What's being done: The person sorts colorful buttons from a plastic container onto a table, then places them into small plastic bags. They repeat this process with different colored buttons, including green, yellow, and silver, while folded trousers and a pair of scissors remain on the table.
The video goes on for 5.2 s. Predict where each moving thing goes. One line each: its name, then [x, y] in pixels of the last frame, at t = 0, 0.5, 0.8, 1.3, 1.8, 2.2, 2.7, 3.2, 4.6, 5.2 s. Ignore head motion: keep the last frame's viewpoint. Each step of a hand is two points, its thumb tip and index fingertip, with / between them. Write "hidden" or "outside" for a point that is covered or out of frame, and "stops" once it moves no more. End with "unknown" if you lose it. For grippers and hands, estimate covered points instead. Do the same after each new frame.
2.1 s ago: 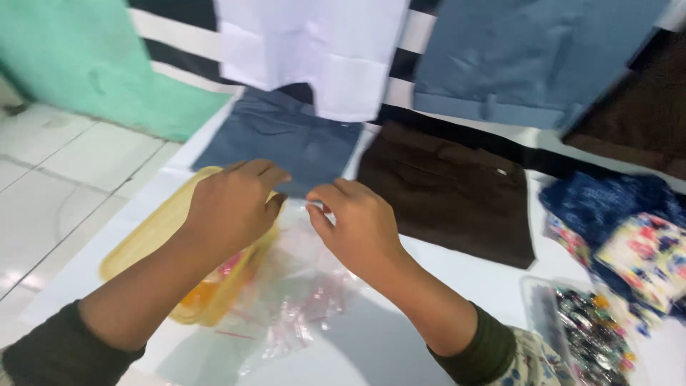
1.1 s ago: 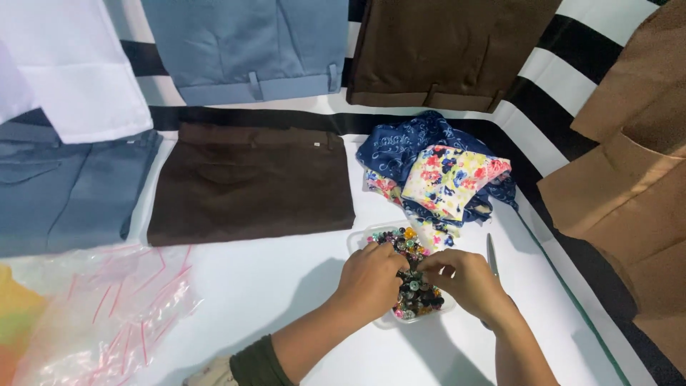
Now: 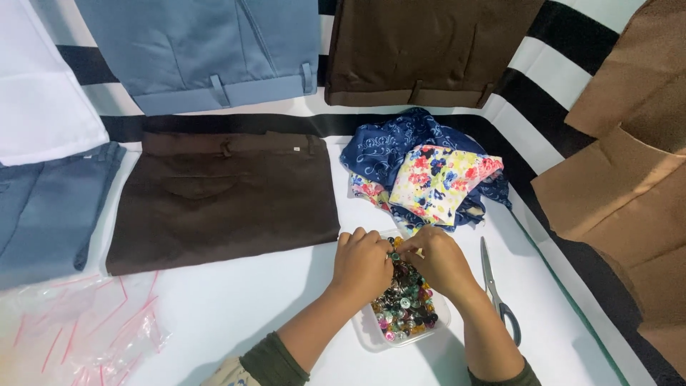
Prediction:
orange button: hidden hidden hidden [399, 239] [305, 318] [302, 338] stops
orange button: hidden hidden hidden [385, 243] [287, 312] hidden hidden hidden [282, 324] [282, 324]
left hand: [387, 258]/[389, 252] [390, 250]/[393, 245] [388, 248]/[393, 243] [381, 246]/[382, 242] [283, 315]/[291, 311] [290, 301]/[300, 286] [382, 258]/[390, 254] [388, 252]/[391, 254] [391, 254]/[390, 254] [277, 306]/[282, 311]
right hand: [407, 256]/[395, 251] [408, 248]/[402, 239] [407, 246]/[401, 240] [404, 241]/[398, 233] [314, 316]/[307, 313] [368, 273]/[357, 262] [402, 267]/[399, 256] [405, 271]/[400, 260] [403, 260]/[408, 253] [326, 304]/[327, 310]

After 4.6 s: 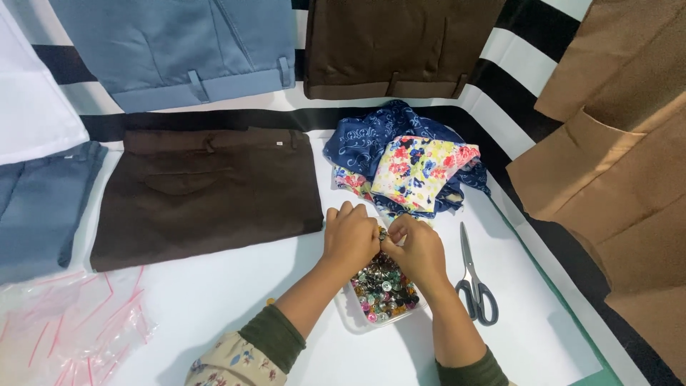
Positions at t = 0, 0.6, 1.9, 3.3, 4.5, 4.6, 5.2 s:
orange button: hidden [308, 287] [267, 300] [271, 287] stops
orange button: hidden [272, 285] [262, 302] [273, 299] stops
left hand: [373, 237]/[372, 237] [263, 288]/[268, 292] [261, 305]/[264, 294] [397, 284]/[396, 269] [392, 292]/[389, 286] stops
right hand: [384, 241]/[389, 234] [309, 281]/[309, 286] [273, 300]/[264, 294] [415, 280]/[410, 270] [407, 294]/[400, 284] [408, 297]/[400, 287] [406, 292]/[398, 281]

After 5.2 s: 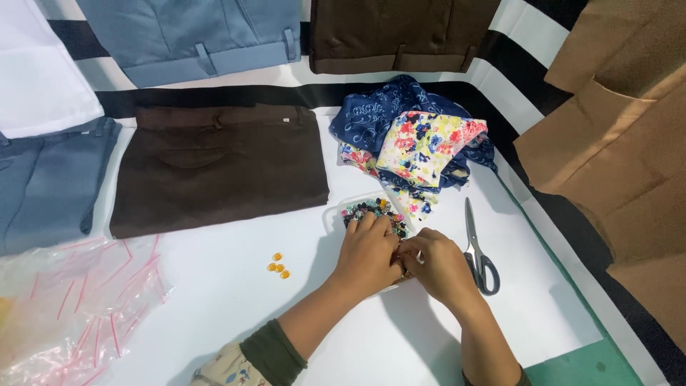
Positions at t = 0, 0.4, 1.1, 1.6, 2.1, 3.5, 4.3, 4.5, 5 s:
orange button: hidden [341, 244] [273, 282] stops
orange button: hidden [379, 241] [282, 282] [282, 280] hidden [286, 280] stops
orange button: hidden hidden hidden hidden hidden hidden [379, 251] [339, 255] [276, 290]
orange button: hidden hidden hidden hidden hidden [404, 241] [403, 239] [367, 260] [291, 289]
left hand: [395, 262]/[390, 254] [336, 248]/[334, 243] [272, 287]/[273, 278] [275, 285]/[266, 273] [345, 274]/[350, 267] [388, 255]/[386, 247] [376, 258]/[380, 248] [336, 266]/[337, 256] [277, 296]/[276, 287]
right hand: [407, 261]/[400, 252] [376, 244]/[379, 232] [284, 283]/[281, 283] [288, 282]/[285, 278] [400, 252]/[391, 246] [403, 252]/[404, 240] [402, 249]/[404, 239] [365, 269]/[368, 257] [291, 295]/[291, 287]

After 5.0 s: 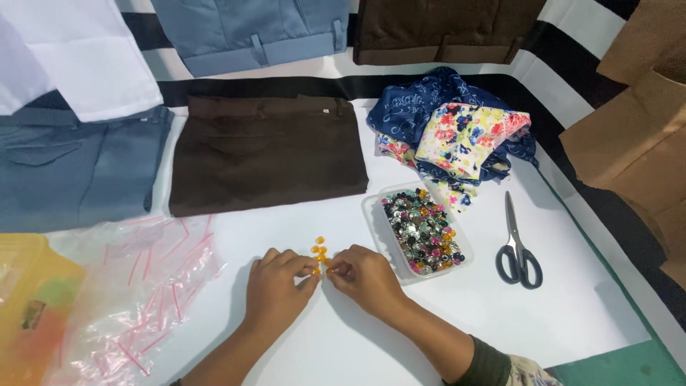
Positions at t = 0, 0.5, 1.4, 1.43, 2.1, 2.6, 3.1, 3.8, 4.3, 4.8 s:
small clear zip bag: hidden hidden outside outside [108, 385] [195, 279] [256, 262] [265, 278] [249, 268] [255, 266]
left hand: [316, 276]/[316, 268] [253, 289]/[254, 278] outside outside outside/[142, 373] [191, 269]/[204, 267] [244, 263]/[240, 270] [287, 297]/[280, 255] [281, 282]/[258, 251] [284, 283]/[262, 246]
right hand: [330, 276]/[330, 269] [278, 283]/[280, 280] outside outside [100, 334]/[84, 335] [214, 316]/[210, 301] [270, 258]/[268, 260] [271, 289]/[277, 274] [316, 232]/[316, 230] [307, 233]/[307, 229]

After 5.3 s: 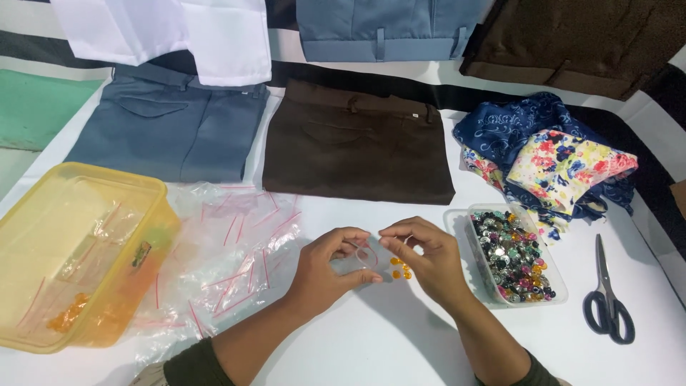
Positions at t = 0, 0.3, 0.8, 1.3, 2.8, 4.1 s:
orange button: [394, 250] [394, 249] [382, 238] hidden hidden hidden
right hand: [382, 242]/[381, 232] [397, 249]/[394, 242] [385, 244]/[384, 234] [388, 245]/[386, 237] [405, 247]/[402, 242] [397, 270]/[395, 265]

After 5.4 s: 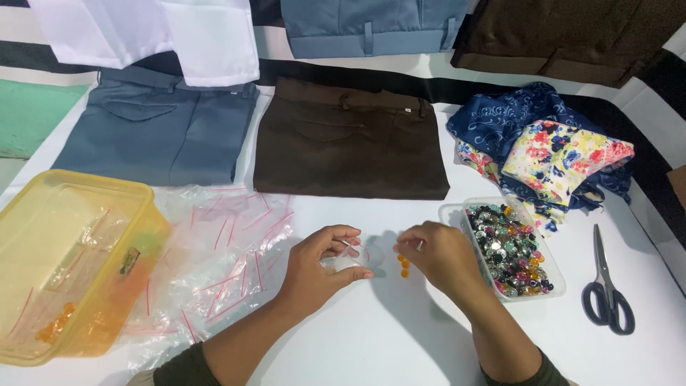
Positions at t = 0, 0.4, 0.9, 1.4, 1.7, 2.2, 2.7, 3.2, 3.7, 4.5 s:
small clear zip bag: [345, 256] [346, 257] [345, 257] [348, 258] [347, 256] [348, 257] [348, 258] [347, 257] [348, 257] [351, 271]
orange button: [402, 258] [398, 254] [364, 248] hidden hidden hidden hidden hidden hidden hidden
orange button: [405, 265] [405, 265] [405, 265] [405, 265] [405, 265] [405, 265] [405, 265] [395, 251] [363, 245] hidden
orange button: [405, 273] [405, 273] [405, 273] [405, 273] [406, 275] [371, 252] hidden hidden hidden hidden
left hand: [372, 275]/[358, 238] [370, 274]/[356, 237] [372, 276]/[358, 237] [371, 275]/[358, 238] [372, 274]/[358, 237] [373, 275]/[358, 237] [372, 276]/[358, 238] [372, 275]/[358, 238] [372, 272]/[359, 237] [358, 250]/[358, 248]
right hand: [401, 248]/[401, 243] [405, 259]/[400, 252] [369, 256]/[363, 246] [407, 257]/[401, 252] [410, 283]/[407, 276] [374, 260]/[370, 246] [404, 250]/[402, 241] [401, 257]/[395, 250] [383, 251]/[366, 246] [369, 254]/[365, 231]

